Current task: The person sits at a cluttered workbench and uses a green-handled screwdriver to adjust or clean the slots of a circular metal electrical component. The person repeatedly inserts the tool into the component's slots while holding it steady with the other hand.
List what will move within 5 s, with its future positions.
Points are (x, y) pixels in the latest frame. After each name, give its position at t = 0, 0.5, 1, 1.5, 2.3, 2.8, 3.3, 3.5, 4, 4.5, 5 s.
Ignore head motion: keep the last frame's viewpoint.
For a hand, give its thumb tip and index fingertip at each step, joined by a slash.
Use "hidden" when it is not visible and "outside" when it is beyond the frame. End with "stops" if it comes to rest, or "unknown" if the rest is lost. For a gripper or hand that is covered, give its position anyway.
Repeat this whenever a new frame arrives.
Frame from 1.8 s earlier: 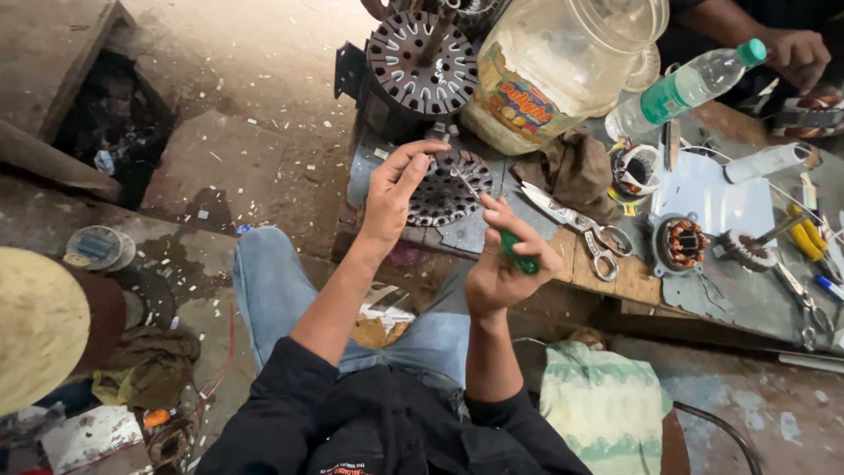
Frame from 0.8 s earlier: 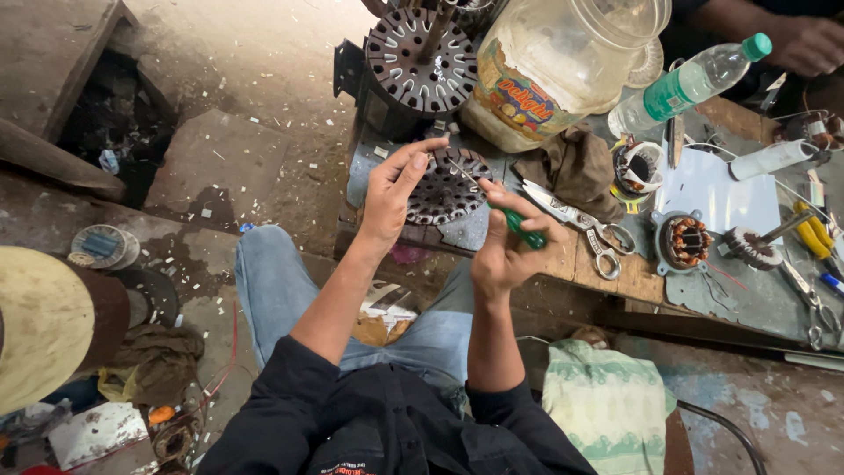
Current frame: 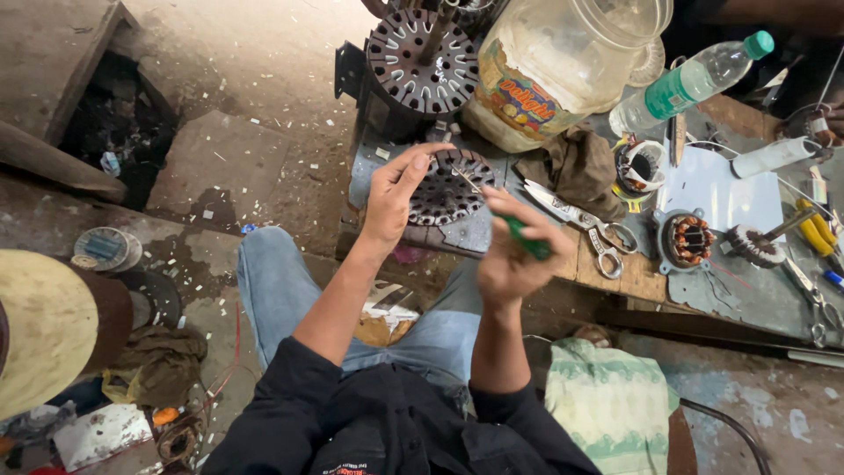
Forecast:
green-handled screwdriver: (502, 215) (505, 221) (492, 224) (515, 236) (513, 216) (506, 213) (469, 231) (453, 213) (497, 226) (497, 219) (501, 218)
left hand: (424, 159)/(446, 149) (424, 157)/(444, 149) (425, 158)/(444, 149) (482, 173)/(480, 146) (432, 170)/(441, 154) (432, 173)/(437, 152) (434, 174)/(440, 151) (433, 174)/(439, 146) (435, 172)/(447, 157) (431, 170)/(444, 154) (431, 168)/(443, 147)
right hand: (495, 215)/(526, 223) (493, 224)/(519, 234) (489, 233)/(516, 243) (517, 237)/(545, 233) (523, 225)/(559, 227) (518, 224)/(551, 229) (458, 227)/(481, 240) (445, 220)/(462, 229) (500, 235)/(529, 244) (496, 225)/(524, 231) (488, 215)/(522, 226)

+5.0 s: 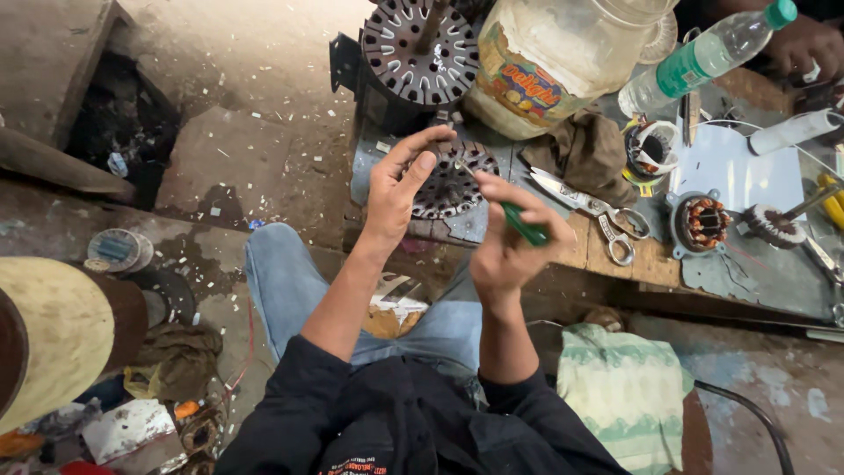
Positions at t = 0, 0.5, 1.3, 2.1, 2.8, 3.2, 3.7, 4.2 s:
green-handled screwdriver: (504, 203) (500, 200) (522, 212) (469, 222) (515, 215) (516, 201) (511, 209) (466, 219)
right hand: (490, 201)/(526, 210) (489, 199)/(524, 210) (522, 216)/(554, 227) (465, 221)/(488, 230) (514, 224)/(544, 230) (525, 211)/(553, 214) (515, 217)/(543, 226) (452, 213)/(473, 228)

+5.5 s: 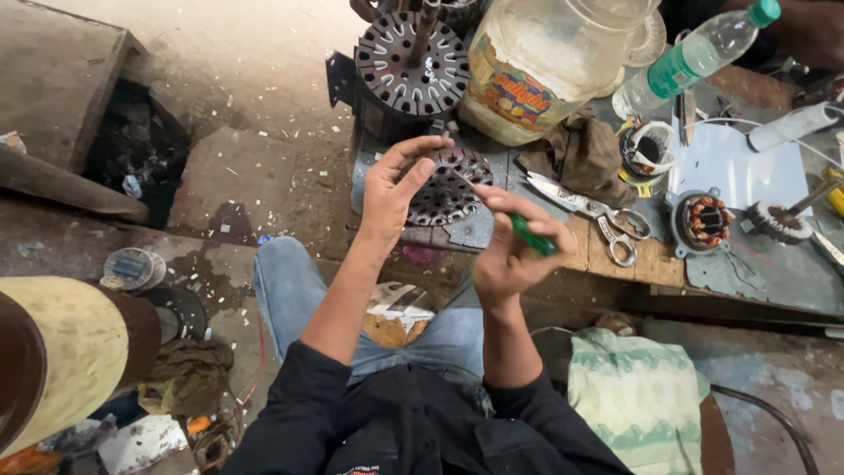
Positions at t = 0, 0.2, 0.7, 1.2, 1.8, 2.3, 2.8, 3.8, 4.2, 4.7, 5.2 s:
green-handled screwdriver: (505, 214) (502, 197) (495, 197) (506, 216) (536, 224) (515, 206) (480, 228) (543, 230) (517, 209) (484, 203) (457, 198)
left hand: (431, 161)/(436, 140) (430, 160)/(437, 141) (431, 160)/(440, 140) (429, 155)/(439, 140) (458, 144)/(461, 139) (427, 158)/(439, 146) (427, 157)/(441, 140) (428, 163)/(440, 148) stops
right hand: (497, 208)/(530, 213) (495, 201)/(530, 208) (490, 202)/(522, 209) (501, 220)/(531, 229) (536, 223)/(565, 229) (519, 213)/(547, 217) (467, 224)/(489, 234) (535, 223)/(564, 228) (514, 212)/(542, 216) (474, 195)/(491, 174) (459, 175)/(463, 166)

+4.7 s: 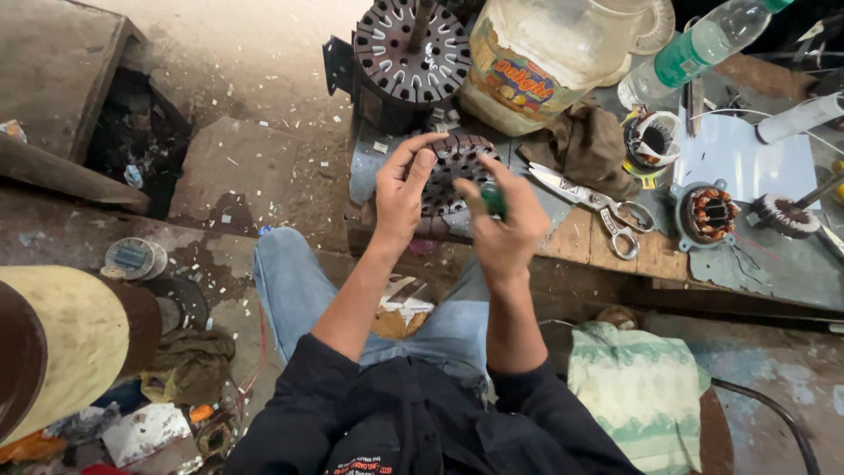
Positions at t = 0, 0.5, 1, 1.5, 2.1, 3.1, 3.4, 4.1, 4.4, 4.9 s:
green-handled screwdriver: (485, 195) (458, 190) (610, 173) (522, 201) (508, 190) (504, 205) (495, 198) (499, 201) (494, 199) (500, 207)
right hand: (476, 187)/(493, 166) (461, 167)/(466, 157) (599, 170)/(610, 164) (541, 215)/(553, 200) (509, 196)/(530, 191) (490, 195)/(509, 198) (488, 196)/(508, 199) (488, 196)/(506, 199) (491, 203)/(510, 202) (492, 209)/(511, 210)

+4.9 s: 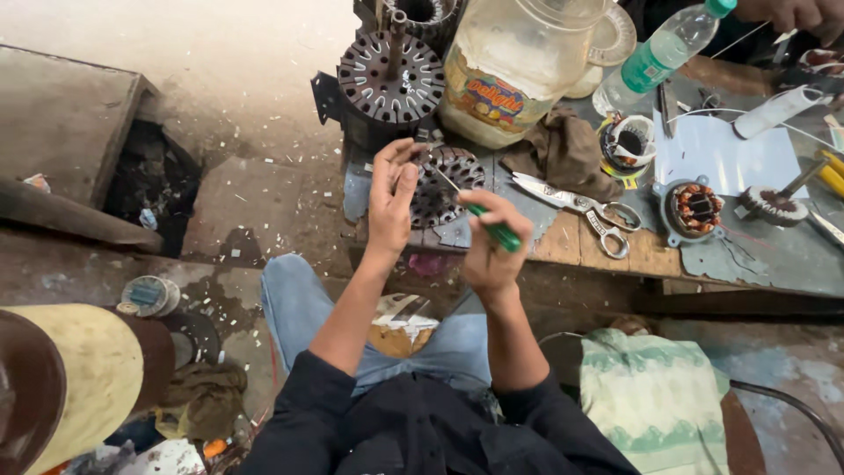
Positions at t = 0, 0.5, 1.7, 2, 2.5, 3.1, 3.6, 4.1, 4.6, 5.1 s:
green-handled screwdriver: (479, 212) (514, 218) (472, 204) (478, 210) (480, 209) (476, 202) (478, 199) (486, 198) (456, 215) (438, 224)
right hand: (472, 215)/(489, 214) (523, 220)/(549, 218) (459, 201)/(489, 206) (461, 205)/(492, 211) (464, 203)/(495, 210) (461, 202)/(494, 209) (465, 199)/(497, 204) (481, 193)/(510, 196) (443, 208)/(470, 220) (428, 212)/(441, 224)

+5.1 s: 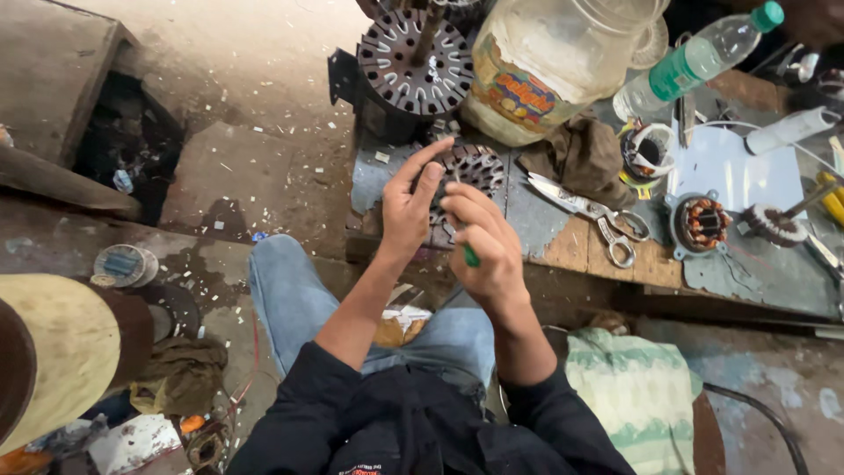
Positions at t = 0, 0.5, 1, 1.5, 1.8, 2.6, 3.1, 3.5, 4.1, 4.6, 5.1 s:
green-handled screwdriver: (466, 230) (492, 224) (504, 229) (521, 222) (531, 208) (515, 208) (481, 224) (501, 219) (516, 207) (505, 214) (503, 225)
left hand: (435, 166)/(444, 145) (433, 164)/(447, 149) (432, 166)/(447, 155) (461, 153)/(463, 140) (449, 161)/(453, 146) (443, 164)/(448, 149) (441, 164)/(444, 146) (440, 162)/(444, 145) (440, 165)/(442, 144) (438, 164)/(440, 141) (456, 156)/(459, 138)
right hand: (453, 215)/(471, 232) (480, 220)/(508, 239) (501, 229)/(531, 239) (513, 218)/(542, 226) (538, 214)/(567, 217) (519, 211)/(548, 217) (470, 220)/(496, 237) (489, 218)/(519, 230) (502, 203)/(537, 209) (496, 210)/(529, 222) (504, 226)/(533, 231)

